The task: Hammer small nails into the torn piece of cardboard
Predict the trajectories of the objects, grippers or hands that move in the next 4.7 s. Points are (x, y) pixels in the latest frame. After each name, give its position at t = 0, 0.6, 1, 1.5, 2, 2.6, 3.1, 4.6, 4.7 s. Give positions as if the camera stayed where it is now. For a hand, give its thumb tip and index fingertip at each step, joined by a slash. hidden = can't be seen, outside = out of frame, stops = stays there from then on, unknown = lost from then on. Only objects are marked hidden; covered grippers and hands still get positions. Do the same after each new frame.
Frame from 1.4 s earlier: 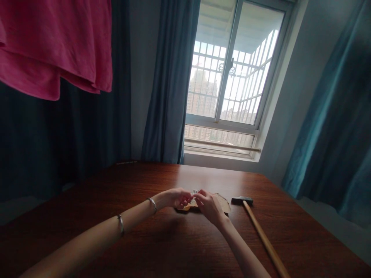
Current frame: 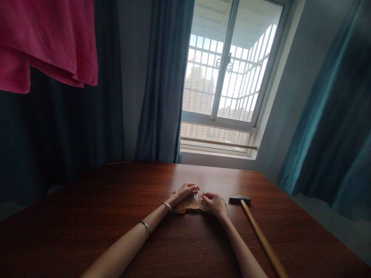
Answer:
wooden-handled hammer: (255, 225) (255, 225) (255, 225) (255, 225) (255, 225) (255, 225) (253, 220) (221, 211) (221, 211)
left hand: (198, 187)/(199, 191) (204, 195)/(203, 193) (203, 196)/(202, 194) stops
right hand: (204, 196)/(201, 198) (204, 196)/(201, 197) (203, 196)/(200, 197) (203, 196)/(200, 197) (203, 197)/(200, 198) (259, 228)/(263, 226) (260, 239)/(259, 239) (228, 223)/(225, 230) (228, 222)/(225, 230)

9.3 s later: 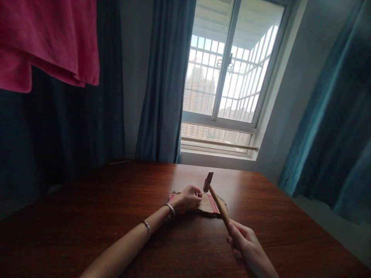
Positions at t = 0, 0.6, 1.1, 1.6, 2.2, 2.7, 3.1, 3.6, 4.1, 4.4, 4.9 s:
wooden-handled hammer: (222, 212) (222, 213) (220, 213) (220, 214) (220, 214) (220, 214) (219, 215) (224, 212) (225, 214) (221, 211) (214, 211)
left hand: (201, 200)/(201, 199) (201, 198)/(201, 197) (202, 198)/(201, 196) (202, 199)/(202, 197) (202, 199)/(201, 198) (203, 201)/(202, 200) (202, 201)/(202, 200) (201, 200)/(202, 195) (194, 197)/(196, 192) (195, 198)/(196, 193) (195, 197)/(196, 196)
right hand: (229, 222)/(227, 234) (229, 223)/(228, 234) (227, 223)/(227, 235) (228, 225)/(225, 237) (229, 225)/(226, 236) (227, 224)/(225, 235) (228, 226)/(223, 235) (232, 224)/(225, 228) (233, 226)/(227, 228) (228, 223)/(223, 230) (220, 218)/(218, 229)

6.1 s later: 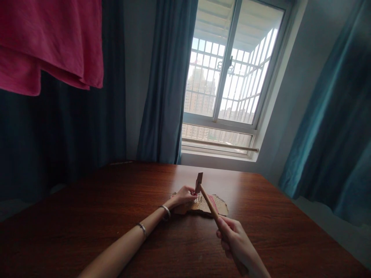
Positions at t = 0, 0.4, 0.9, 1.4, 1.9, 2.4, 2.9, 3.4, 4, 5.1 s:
wooden-handled hammer: (213, 211) (214, 210) (214, 211) (219, 210) (221, 212) (219, 213) (217, 213) stops
right hand: (219, 217)/(218, 228) (220, 217)/(218, 228) (220, 218)/(219, 230) (227, 220)/(226, 232) (228, 222)/(228, 234) (226, 223)/(223, 232) (224, 223)/(222, 232) (224, 224)/(220, 232) (225, 220)/(222, 230) (224, 222)/(218, 223)

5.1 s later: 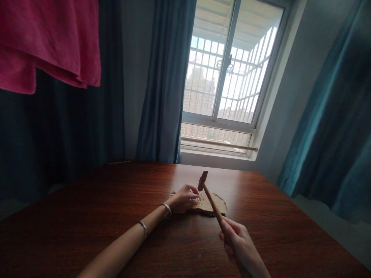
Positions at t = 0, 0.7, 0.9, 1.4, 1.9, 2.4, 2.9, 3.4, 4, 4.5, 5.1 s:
wooden-handled hammer: (216, 209) (240, 210) (241, 211) (240, 212) (240, 213) (240, 213) (239, 213) (236, 210) (216, 209) (215, 209) (218, 207)
left hand: (199, 197)/(199, 196) (186, 192)/(186, 190) (185, 197)/(186, 191) (193, 197)/(194, 192) (195, 195)/(196, 194) (196, 196)/(197, 196) stops
right hand: (223, 221)/(216, 222) (244, 221)/(242, 217) (245, 222)/(243, 220) (245, 224)/(243, 221) (245, 224)/(243, 220) (244, 225)/(244, 219) (245, 226)/(245, 222) (240, 220)/(238, 221) (223, 217)/(222, 228) (220, 216)/(221, 231) (226, 216)/(224, 229)

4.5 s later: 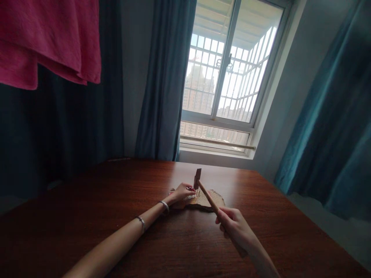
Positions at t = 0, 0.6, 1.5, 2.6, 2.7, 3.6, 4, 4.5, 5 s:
wooden-handled hammer: (212, 203) (216, 201) (219, 206) (238, 205) stops
left hand: (196, 194)/(195, 193) (196, 194)/(196, 193) (199, 193)/(199, 192) (182, 195)/(184, 183) (180, 196)/(183, 184) unknown
right hand: (217, 209)/(218, 223) (223, 209)/(221, 221) (224, 213)/(223, 223) (242, 215)/(240, 211) (244, 216)/(241, 212) (241, 221)/(239, 215) (208, 196)/(207, 187) (202, 199)/(201, 188) (202, 200)/(201, 186)

